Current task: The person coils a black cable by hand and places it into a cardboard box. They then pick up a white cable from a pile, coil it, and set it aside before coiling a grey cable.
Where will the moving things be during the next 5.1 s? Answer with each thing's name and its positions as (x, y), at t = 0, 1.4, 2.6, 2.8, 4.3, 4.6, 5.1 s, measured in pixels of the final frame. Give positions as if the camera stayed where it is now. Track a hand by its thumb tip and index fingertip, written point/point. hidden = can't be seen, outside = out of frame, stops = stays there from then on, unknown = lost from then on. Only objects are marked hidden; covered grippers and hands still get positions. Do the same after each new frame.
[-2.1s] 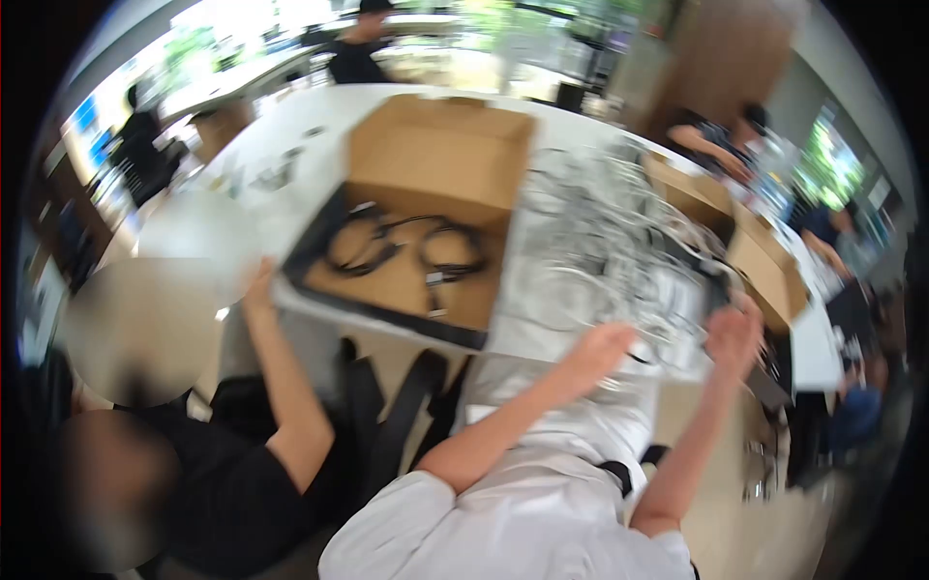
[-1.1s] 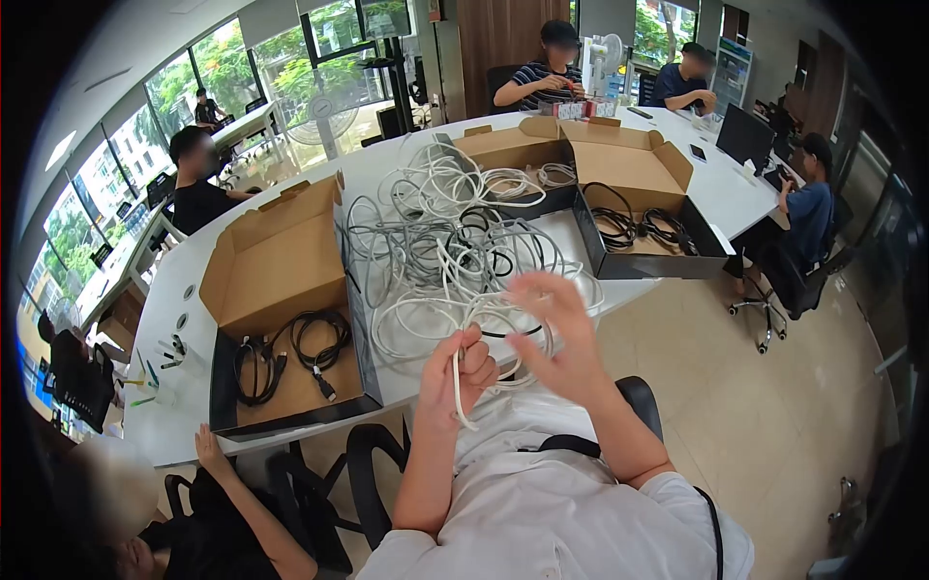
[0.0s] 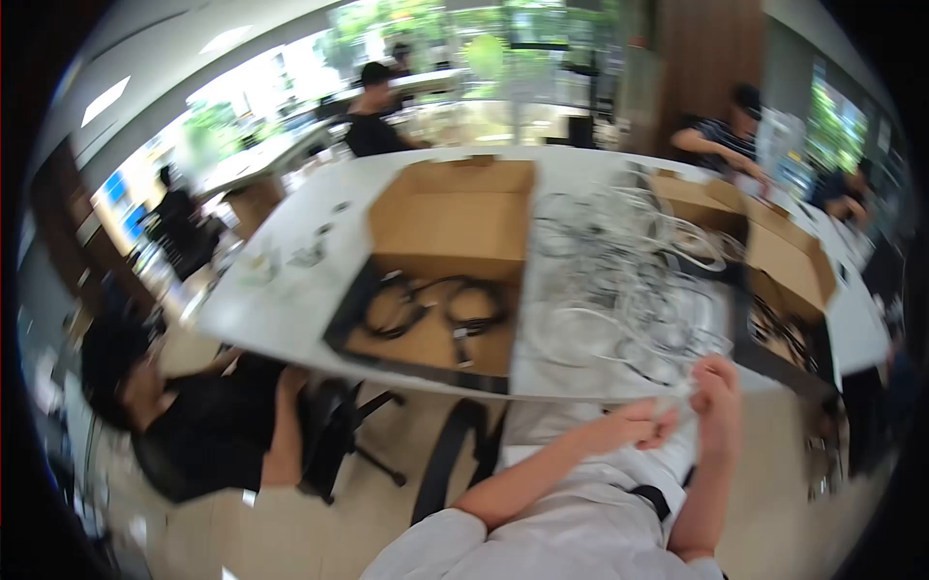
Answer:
white network cable: (675, 402) (576, 326) (599, 331) (602, 346) (650, 402) (625, 365) (644, 372)
left hand: (659, 436)/(662, 429) (520, 322)/(527, 355) (543, 328)/(560, 364) (557, 345)/(572, 381) (652, 420)/(640, 422) (580, 359)/(591, 396) (606, 365)/(608, 403)
right hand: (701, 373)/(698, 374) (549, 469)/(551, 469) (665, 374)/(656, 361) (644, 378)/(629, 363) (657, 411)/(654, 419) (663, 415)/(664, 408) (661, 414)/(653, 389)

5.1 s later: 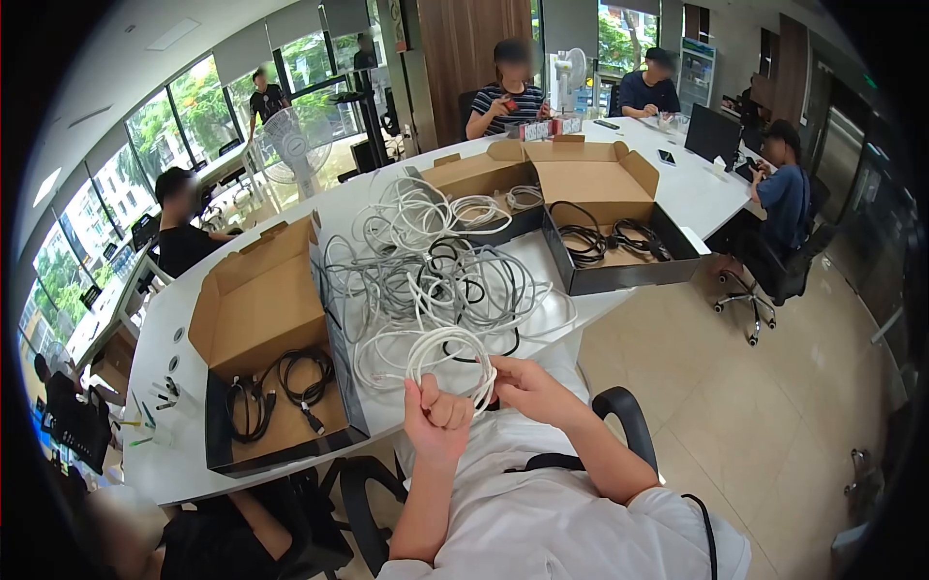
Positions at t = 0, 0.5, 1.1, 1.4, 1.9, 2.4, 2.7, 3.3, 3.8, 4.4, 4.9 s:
white network cable: (450, 365) (475, 370) (470, 359) (465, 367) (485, 373) (503, 352) (513, 290) (476, 266) (471, 253) (494, 263) (489, 231)
left hand: (404, 379)/(426, 410) (436, 393)/(463, 420) (435, 386)/(460, 365) (449, 386)/(396, 366) (475, 392)/(487, 387) (471, 375)/(510, 370) (496, 294)/(511, 295) (455, 272)/(450, 263) (449, 261)/(456, 259) (448, 268)/(471, 254) (442, 268)/(471, 262)
right hand: (495, 390)/(474, 373) (499, 370)/(483, 351) (504, 343)/(486, 363) (497, 351)/(486, 369) (504, 361)/(490, 376) (513, 339)/(497, 353) (527, 297)/(514, 310) (493, 269)/(488, 268) (495, 255)/(488, 262) (533, 246)/(510, 256) (511, 201)/(507, 215)

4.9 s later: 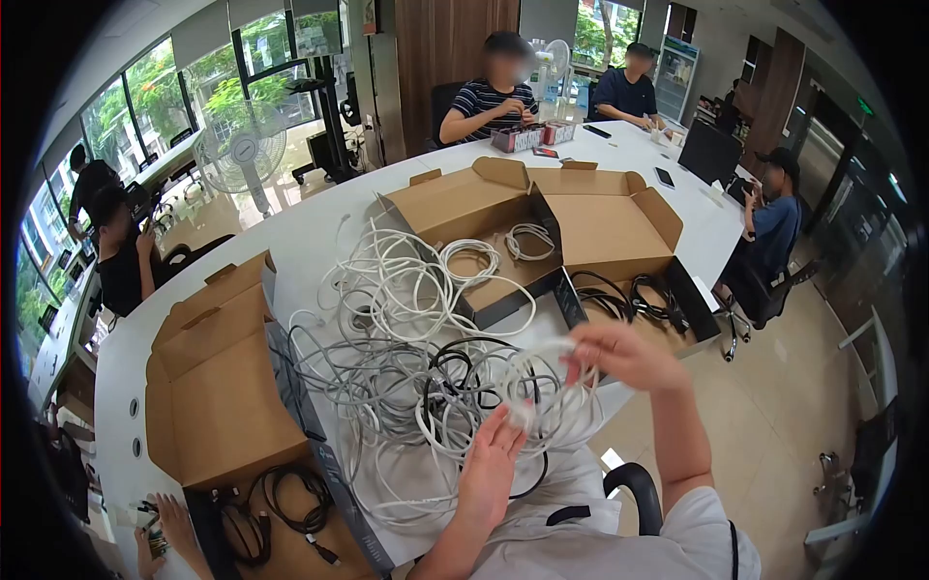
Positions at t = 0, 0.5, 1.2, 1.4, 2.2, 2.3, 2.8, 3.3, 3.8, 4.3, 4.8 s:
white network cable: (549, 391) (494, 208) (504, 237) stops
black cable: (462, 380) (462, 380) (462, 380) (462, 380) (459, 352) (458, 332) (457, 334) (468, 341) (543, 174) (467, 229) (488, 231)
grey cable: (501, 389) (501, 389) (501, 389) (501, 389) (501, 389) (501, 389) (501, 389) (501, 389) (505, 340) (531, 366) (519, 379)
left hand: (480, 433)/(508, 404) (499, 433)/(525, 417) (542, 479)/(555, 475) (534, 485)/(544, 477) (483, 456)/(461, 436) (473, 452)/(455, 439) (440, 442)/(433, 435) (461, 440)/(457, 417) (450, 432)/(429, 414) (504, 436)/(465, 402) (493, 423)/(504, 423)
right hand: (579, 345)/(567, 359) (503, 229)/(503, 224) (504, 308)/(515, 315) (533, 310)/(540, 305) (447, 339)/(446, 328) (448, 301)/(444, 293) (440, 319)/(437, 313) (460, 312)/(450, 302) (605, 148)/(598, 150) (598, 172)/(596, 173) (598, 193)/(592, 194)

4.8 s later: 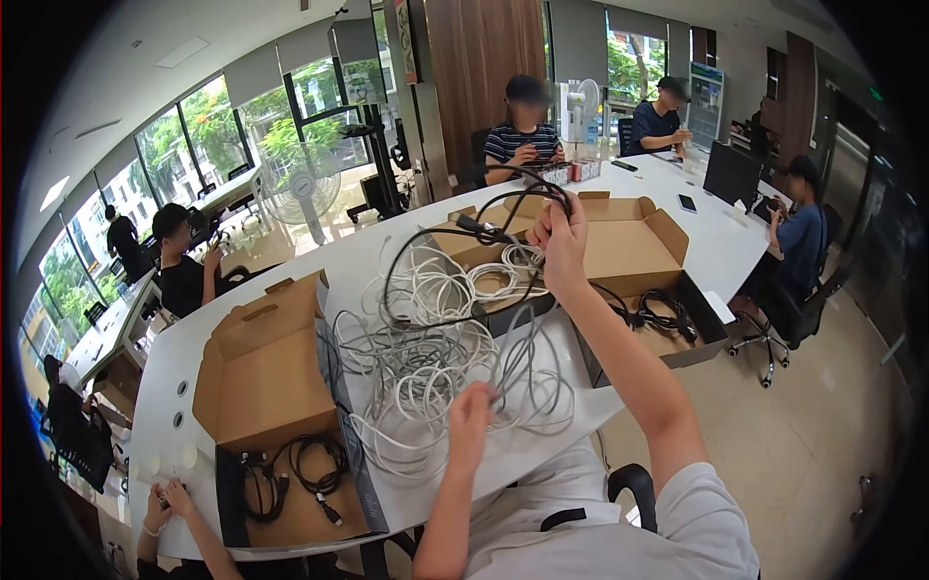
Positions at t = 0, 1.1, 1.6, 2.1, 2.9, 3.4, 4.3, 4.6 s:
black cable: (483, 239) (470, 306) (492, 308) (574, 325) (548, 408) (546, 419) (534, 444) (519, 441)
grey cable: (520, 370) (508, 416) (461, 414) (413, 409) (429, 501) stops
left hand: (479, 387)/(491, 391) (491, 377)/(507, 377) (397, 386)/(398, 380) (399, 418)/(345, 399) (529, 426)/(537, 407) (529, 413)/(519, 407) (492, 416)/(493, 414) (481, 420)/(489, 409)
right hand: (553, 199)/(549, 200) (531, 282)/(525, 271) (570, 272)/(564, 269) (659, 282)/(645, 269) (563, 412)/(547, 390) (539, 482)/(516, 480) (543, 450)/(521, 442) (572, 405)/(569, 398)

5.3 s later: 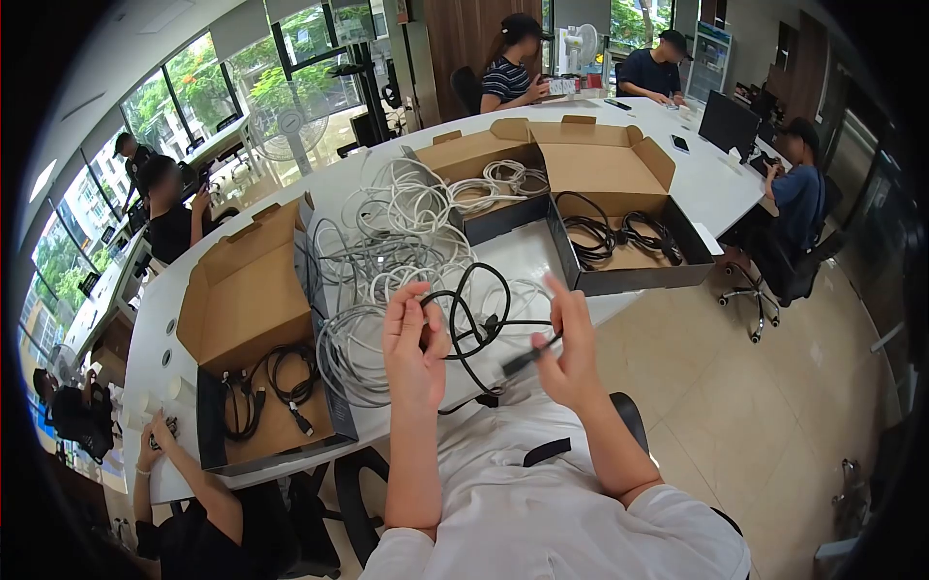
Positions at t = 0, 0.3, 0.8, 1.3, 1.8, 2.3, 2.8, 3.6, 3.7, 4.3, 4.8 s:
black cable: (479, 322) (484, 325) (515, 350) (499, 391) (514, 390) (548, 349) (459, 318) (458, 312) (469, 302) (517, 295) (491, 293)
left hand: (410, 302)/(424, 285) (425, 311)/(441, 297) (486, 331)/(473, 301) (306, 323)/(320, 325) (330, 376)/(360, 384) (535, 383)/(522, 360) (304, 332)/(319, 324) (425, 347)/(431, 318) (464, 392)/(437, 343) (441, 335)/(463, 319) (411, 326)/(441, 323)
right hand: (542, 327)/(549, 283) (529, 326)/(543, 279) (529, 325)/(535, 316) (604, 271)/(582, 284) (605, 243)/(595, 254) (627, 236)/(609, 251) (554, 193)/(541, 192) (498, 293)/(490, 302) (519, 272)/(511, 289) (577, 234)/(572, 252) (544, 268)/(530, 292)

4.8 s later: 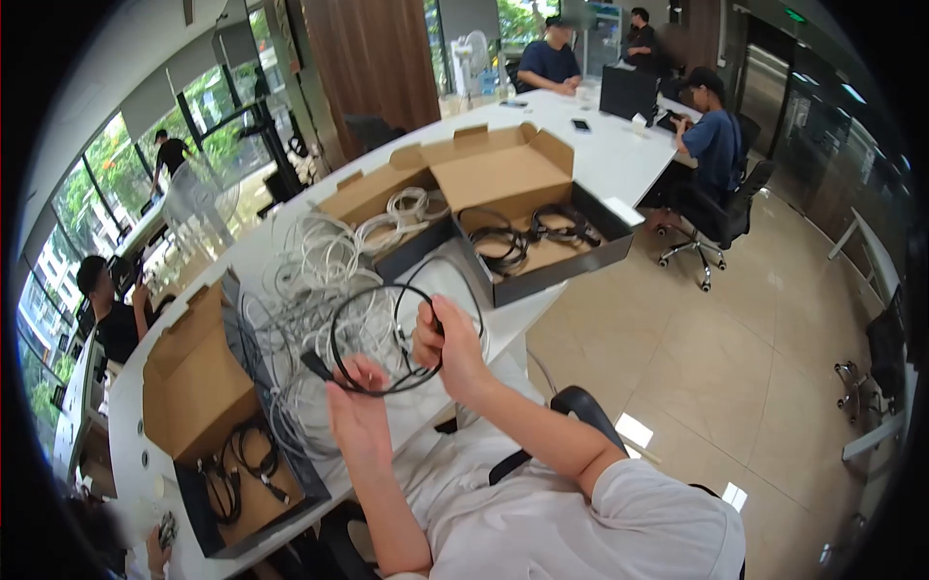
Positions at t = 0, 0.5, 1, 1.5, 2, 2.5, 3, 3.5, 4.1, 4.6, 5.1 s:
black cable: (392, 333) (363, 354) (362, 358) (371, 357) (373, 365) (354, 371) (398, 370) (408, 373) (434, 374) (459, 375) (462, 408)
left hand: (326, 384)/(354, 374) (290, 377)/(307, 380) (287, 393)/(314, 406) (280, 385)/(301, 394) (279, 391)/(302, 405) (264, 415)/(287, 434) (291, 405)/(319, 425) (301, 399)/(327, 421) (393, 384)/(415, 408) (425, 382)/(447, 399) (398, 397)/(417, 381)
right hand: (439, 296)/(432, 322) (420, 359)/(415, 366) (431, 356)/(416, 375) (424, 370)/(436, 385) (678, 147)/(703, 140) (422, 399)/(395, 402) (438, 311)/(444, 273) (454, 296)/(447, 284) (431, 317)/(410, 319) (470, 267)/(456, 290) (438, 487)/(439, 453)

